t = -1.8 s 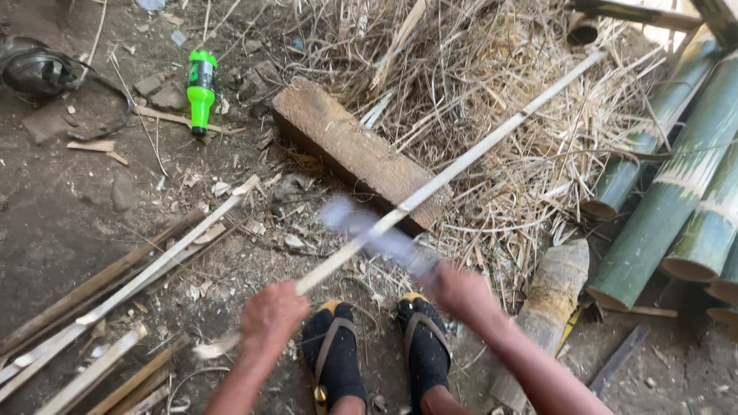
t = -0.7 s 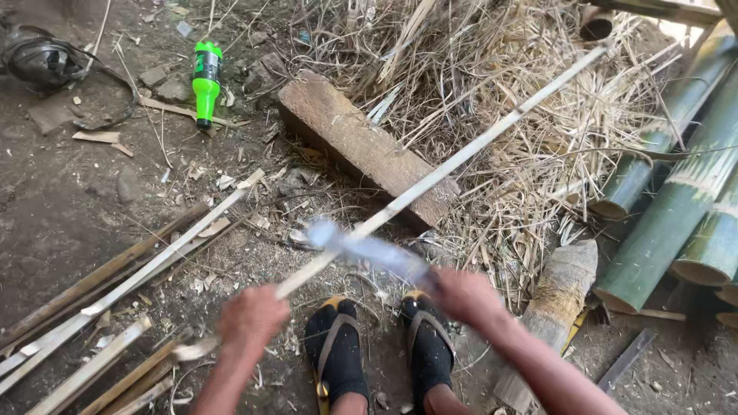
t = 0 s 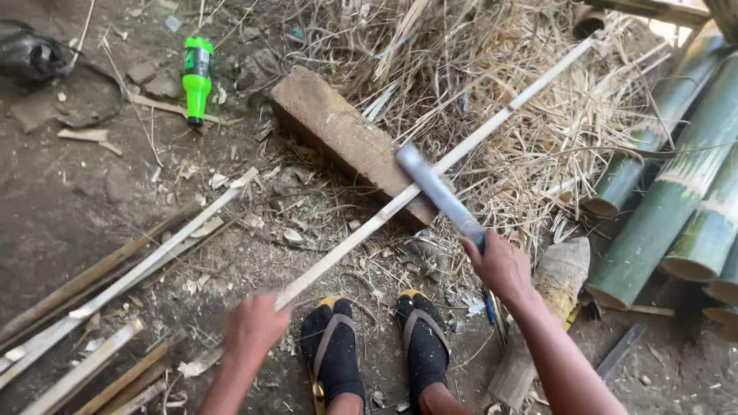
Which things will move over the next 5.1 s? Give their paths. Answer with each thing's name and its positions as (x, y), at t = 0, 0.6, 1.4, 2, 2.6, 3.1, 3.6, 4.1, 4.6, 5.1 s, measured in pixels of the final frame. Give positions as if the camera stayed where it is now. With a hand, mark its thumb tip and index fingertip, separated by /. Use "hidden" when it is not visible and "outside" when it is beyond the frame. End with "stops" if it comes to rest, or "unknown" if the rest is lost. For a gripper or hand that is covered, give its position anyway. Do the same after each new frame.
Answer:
long pale bamboo strip: (383, 216) (383, 212) (340, 237) (341, 246) (341, 242) (336, 243) (349, 234) (350, 240) (350, 243) (322, 258)
machete with blue handle: (450, 206) (358, 266) (434, 197) (398, 227) (354, 277) (411, 222) (380, 235) (379, 267) (430, 214) (418, 219)
left hand: (281, 306)/(273, 311) (285, 289)/(282, 293) (301, 274)/(291, 274) (273, 300)/(269, 301) (290, 282)/(284, 290) (282, 295)/(278, 301) (318, 277)/(308, 278) (286, 299)/(282, 303) (313, 284)/(302, 279) (285, 299)/(279, 302)
right hand: (464, 237)/(480, 249) (393, 281)/(415, 286) (445, 232)/(459, 246) (425, 260)/(437, 264) (392, 291)/(415, 293) (434, 262)/(445, 272) (402, 274)/(418, 291) (412, 285)/(432, 289) (444, 249)/(465, 260) (443, 254)/(459, 271)

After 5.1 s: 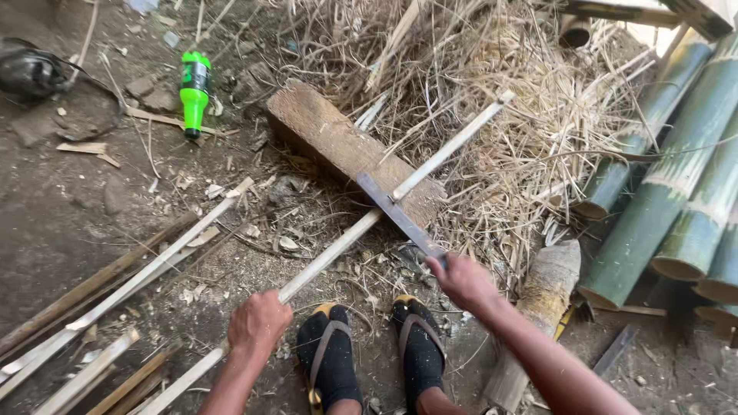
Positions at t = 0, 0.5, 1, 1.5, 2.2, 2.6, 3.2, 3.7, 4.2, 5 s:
long pale bamboo strip: (316, 266) (319, 264) (329, 261) (323, 268) (306, 282) (307, 278) (296, 285) (298, 281) (291, 301) (288, 292)
machete with blue handle: (408, 226) (453, 198) (390, 229) (395, 231) (373, 261) (377, 240) (445, 205) (413, 220) (429, 225) (384, 248)
left hand: (279, 309)/(274, 312) (261, 325)/(255, 327) (272, 311)/(268, 314) (303, 300)/(289, 298) (256, 316)/(250, 318) (284, 308)/(281, 313) (248, 329)/(249, 331) (299, 279)/(300, 284) (263, 317)/(261, 323) (268, 316)/(265, 319)
right hand: (433, 259)/(451, 275) (468, 239)/(480, 257) (413, 262)/(428, 280) (411, 263)/(433, 272) (412, 278)/(430, 275) (405, 279)/(421, 289) (456, 238)/(469, 258) (442, 249)/(463, 259) (437, 250)/(457, 257) (411, 287)/(431, 292)

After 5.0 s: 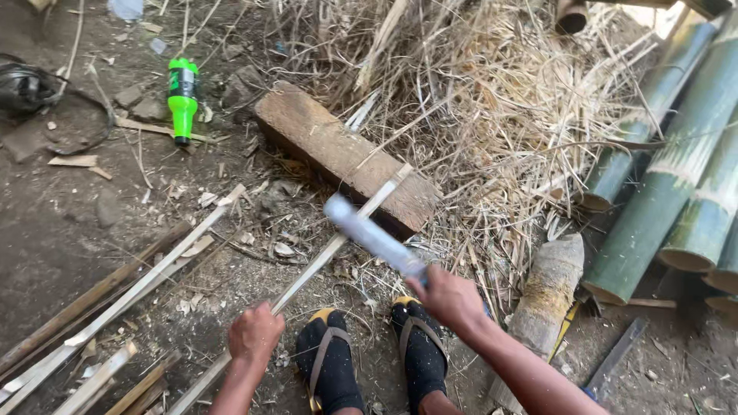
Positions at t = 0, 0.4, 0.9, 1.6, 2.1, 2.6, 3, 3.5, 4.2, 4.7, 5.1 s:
long pale bamboo strip: (292, 292) (290, 291) (354, 225) (388, 197) (385, 208) (377, 217) (374, 216) (375, 216) (378, 217) (366, 224) (373, 218)
machete with blue handle: (384, 246) (481, 184) (432, 222) (435, 220) (363, 269) (390, 232) (481, 162) (440, 194) (376, 253) (443, 182) (363, 260)
left hand: (272, 317)/(270, 319) (260, 319)/(257, 315) (266, 332)/(244, 295) (312, 284)/(305, 283) (313, 285)/(311, 286) (303, 293)/(300, 302) (248, 339)/(240, 350) (265, 325)/(258, 330) (312, 295)/(304, 298) (255, 327)/(254, 321) (322, 289)/(319, 300)
right hand: (412, 284)/(433, 289) (485, 217)/(495, 241) (436, 266)/(442, 289) (451, 261)/(472, 269) (395, 294)/(426, 297) (414, 266)/(434, 279) (490, 197)/(503, 231) (454, 227)/(475, 248) (401, 281)/(426, 290) (456, 222)/(478, 238) (386, 295)/(416, 303)

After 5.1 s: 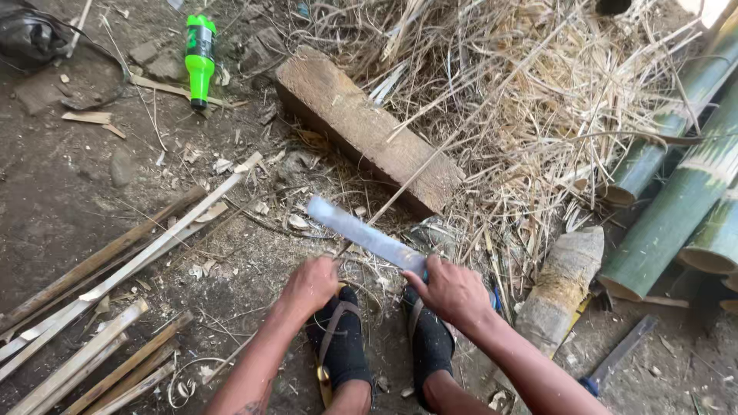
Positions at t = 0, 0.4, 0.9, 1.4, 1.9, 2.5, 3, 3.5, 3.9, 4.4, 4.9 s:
long pale bamboo strip: (390, 202) (395, 204) (365, 216) (359, 231) (344, 242) (323, 255) (316, 259) (344, 251) (334, 248) (309, 257) (314, 258)
machete with blue handle: (379, 243) (375, 261) (423, 199) (405, 229) (451, 200) (388, 247) (411, 241) (374, 265) (404, 228) (457, 180) (440, 214)
left hand: (333, 269)/(330, 280) (334, 266)/(327, 271) (276, 291)/(269, 302) (342, 242)/(340, 246) (328, 250)/(326, 246) (288, 278)/(284, 286) (264, 298)/(265, 300) (339, 263)/(339, 278) (320, 266)/(313, 288) (260, 303)/(254, 319) (309, 273)/(303, 274)
right hand: (401, 281)/(430, 291) (413, 270)/(438, 272) (447, 238)/(464, 252) (432, 264)/(453, 274) (463, 236)/(479, 255) (423, 269)/(446, 270) (445, 270)/(468, 269) (411, 281)/(434, 280) (437, 265)/(452, 269) (481, 217)/(494, 231) (463, 264)/(484, 241)

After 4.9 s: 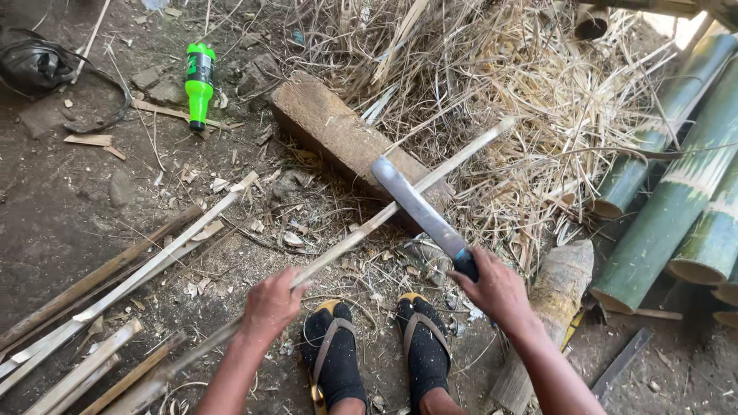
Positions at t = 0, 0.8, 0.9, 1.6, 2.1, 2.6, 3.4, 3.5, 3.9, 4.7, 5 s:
long pale bamboo strip: (309, 270) (315, 263) (305, 270) (314, 268) (323, 262) (307, 267) (283, 273) (279, 270) (293, 324) (406, 192) (379, 196)
machete with blue handle: (430, 222) (382, 243) (449, 192) (430, 204) (372, 263) (413, 210) (486, 182) (476, 191) (468, 196) (475, 201) (466, 203)
left hand: (304, 284)/(298, 285) (299, 278)/(296, 301) (280, 287)/(270, 315) (296, 283)/(290, 293) (308, 273)/(301, 281) (255, 313)/(246, 316) (231, 325)/(217, 321) (266, 302)/(245, 277) (336, 294)/(330, 295) (317, 271)/(318, 265) (289, 295)/(264, 267)
right hand: (454, 270)/(474, 247) (422, 283)/(443, 279) (460, 242)/(476, 252) (449, 255)/(469, 259) (420, 290)/(445, 286) (454, 257)/(470, 256) (482, 223)/(502, 233) (468, 232)/(492, 230) (435, 253)/(434, 240) (452, 246)/(472, 232) (467, 262)/(490, 250)

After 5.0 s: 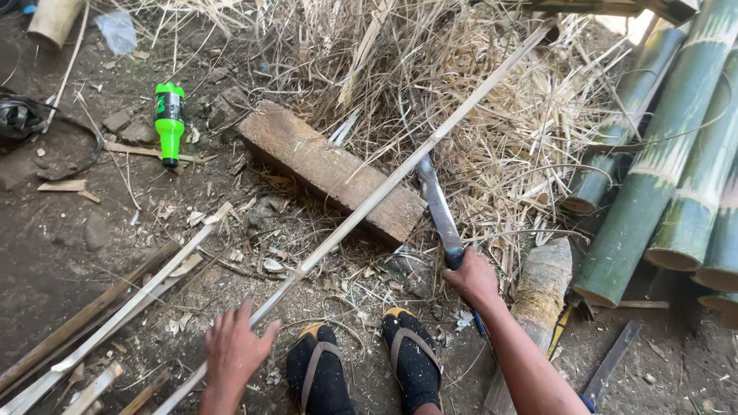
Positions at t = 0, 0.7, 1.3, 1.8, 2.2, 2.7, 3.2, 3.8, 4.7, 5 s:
long pale bamboo strip: (355, 218) (328, 264) (298, 287) (290, 290) (293, 292) (290, 302) (281, 306) (247, 311) (323, 275) (319, 280)
machete with blue handle: (442, 216) (406, 234) (350, 279) (390, 242) (390, 242) (417, 231) (435, 199) (417, 232) (425, 230) (381, 249)
left hand: (273, 327)/(246, 301) (257, 348)/(246, 348) (285, 306)/(278, 315) (262, 320)/(259, 322) (248, 333)/(248, 334) (258, 327)/(256, 331) (251, 338)/(241, 326) (234, 322)/(227, 321) (324, 286)/(313, 274) (283, 323)/(280, 331)
right hand: (449, 274)/(471, 259) (441, 299)/(451, 271) (391, 319)/(415, 308) (405, 288)/(429, 278) (416, 284)/(436, 281) (429, 270)/(454, 264) (451, 243)/(476, 243) (435, 275)/(455, 270) (440, 286)/(461, 269) (405, 299)/(419, 296)

